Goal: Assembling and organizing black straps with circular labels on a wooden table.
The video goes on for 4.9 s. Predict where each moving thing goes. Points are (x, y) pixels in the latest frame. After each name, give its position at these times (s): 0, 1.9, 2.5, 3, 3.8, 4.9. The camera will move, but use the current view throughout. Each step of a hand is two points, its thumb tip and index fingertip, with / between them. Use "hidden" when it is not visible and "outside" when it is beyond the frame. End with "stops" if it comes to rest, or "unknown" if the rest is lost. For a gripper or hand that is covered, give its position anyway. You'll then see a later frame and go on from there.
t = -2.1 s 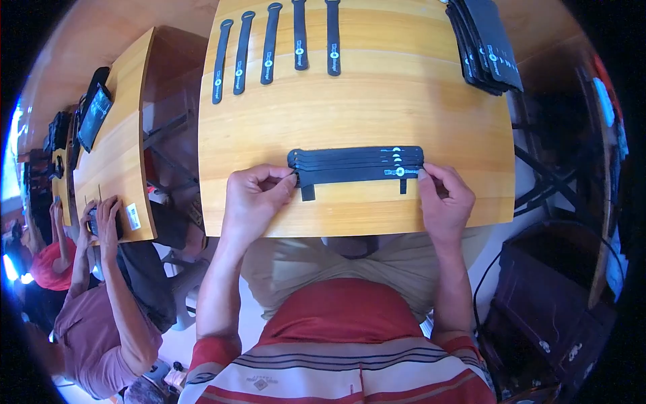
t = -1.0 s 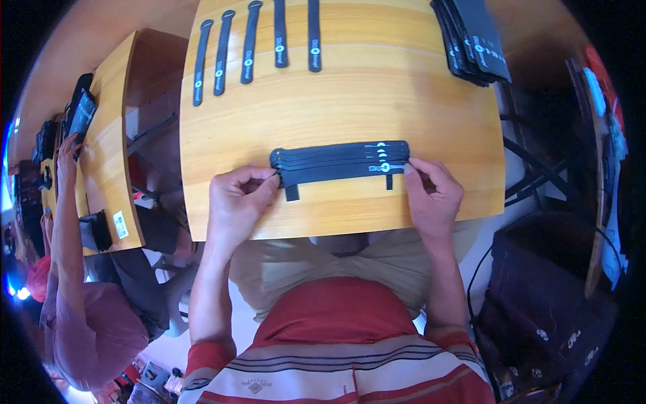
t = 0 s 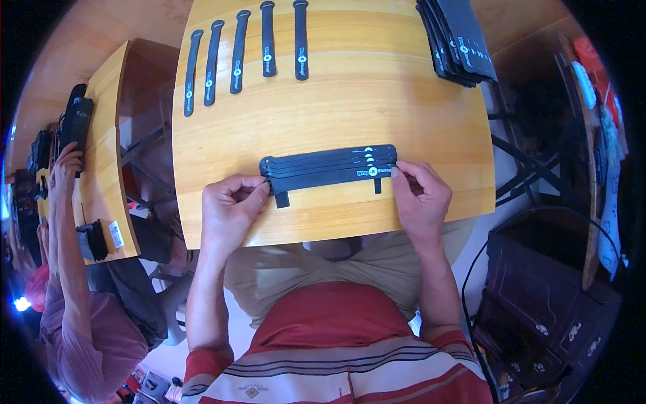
black strap with circular logo: (301, 39) (301, 39) (301, 39) (301, 39) (301, 39) (372, 58)
left hand: (265, 186)/(267, 187) (265, 181)/(259, 178) (288, 198)/(274, 173) (315, 218)/(295, 170) (285, 220)/(268, 174) (289, 217)/(265, 173)
right hand: (397, 171)/(398, 165) (393, 165)/(394, 160) (395, 164)/(395, 159) (374, 174)/(376, 162) (366, 182)/(377, 147) (382, 101)/(384, 97)

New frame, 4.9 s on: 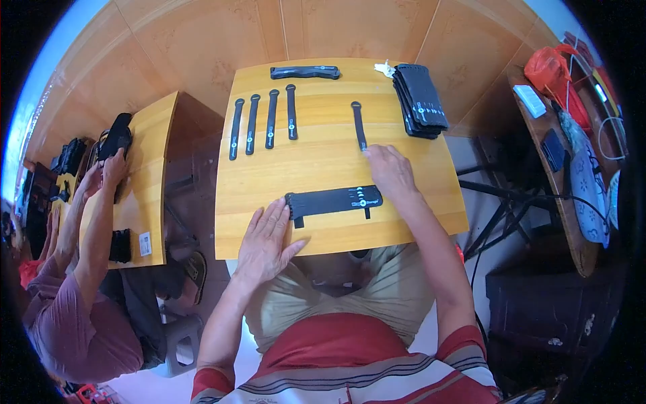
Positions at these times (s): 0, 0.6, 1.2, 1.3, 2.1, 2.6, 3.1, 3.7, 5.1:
black strap with circular logo: (359, 127) (323, 225) (330, 228) (332, 225) (332, 207) stops
left hand: (302, 242)/(285, 208) (307, 216)/(328, 216) (280, 222)/(283, 223) (282, 223)/(284, 223) (285, 213)/(287, 215) (287, 214)/(289, 217) (287, 219)/(288, 218) stops
right hand: (368, 158)/(370, 156) (370, 267)/(375, 263) (382, 232)/(380, 222) (384, 225)/(381, 217) (381, 203)/(380, 195) (383, 201)/(382, 195) (383, 202)/(381, 196) (383, 205)/(381, 198) (382, 207)/(380, 201)

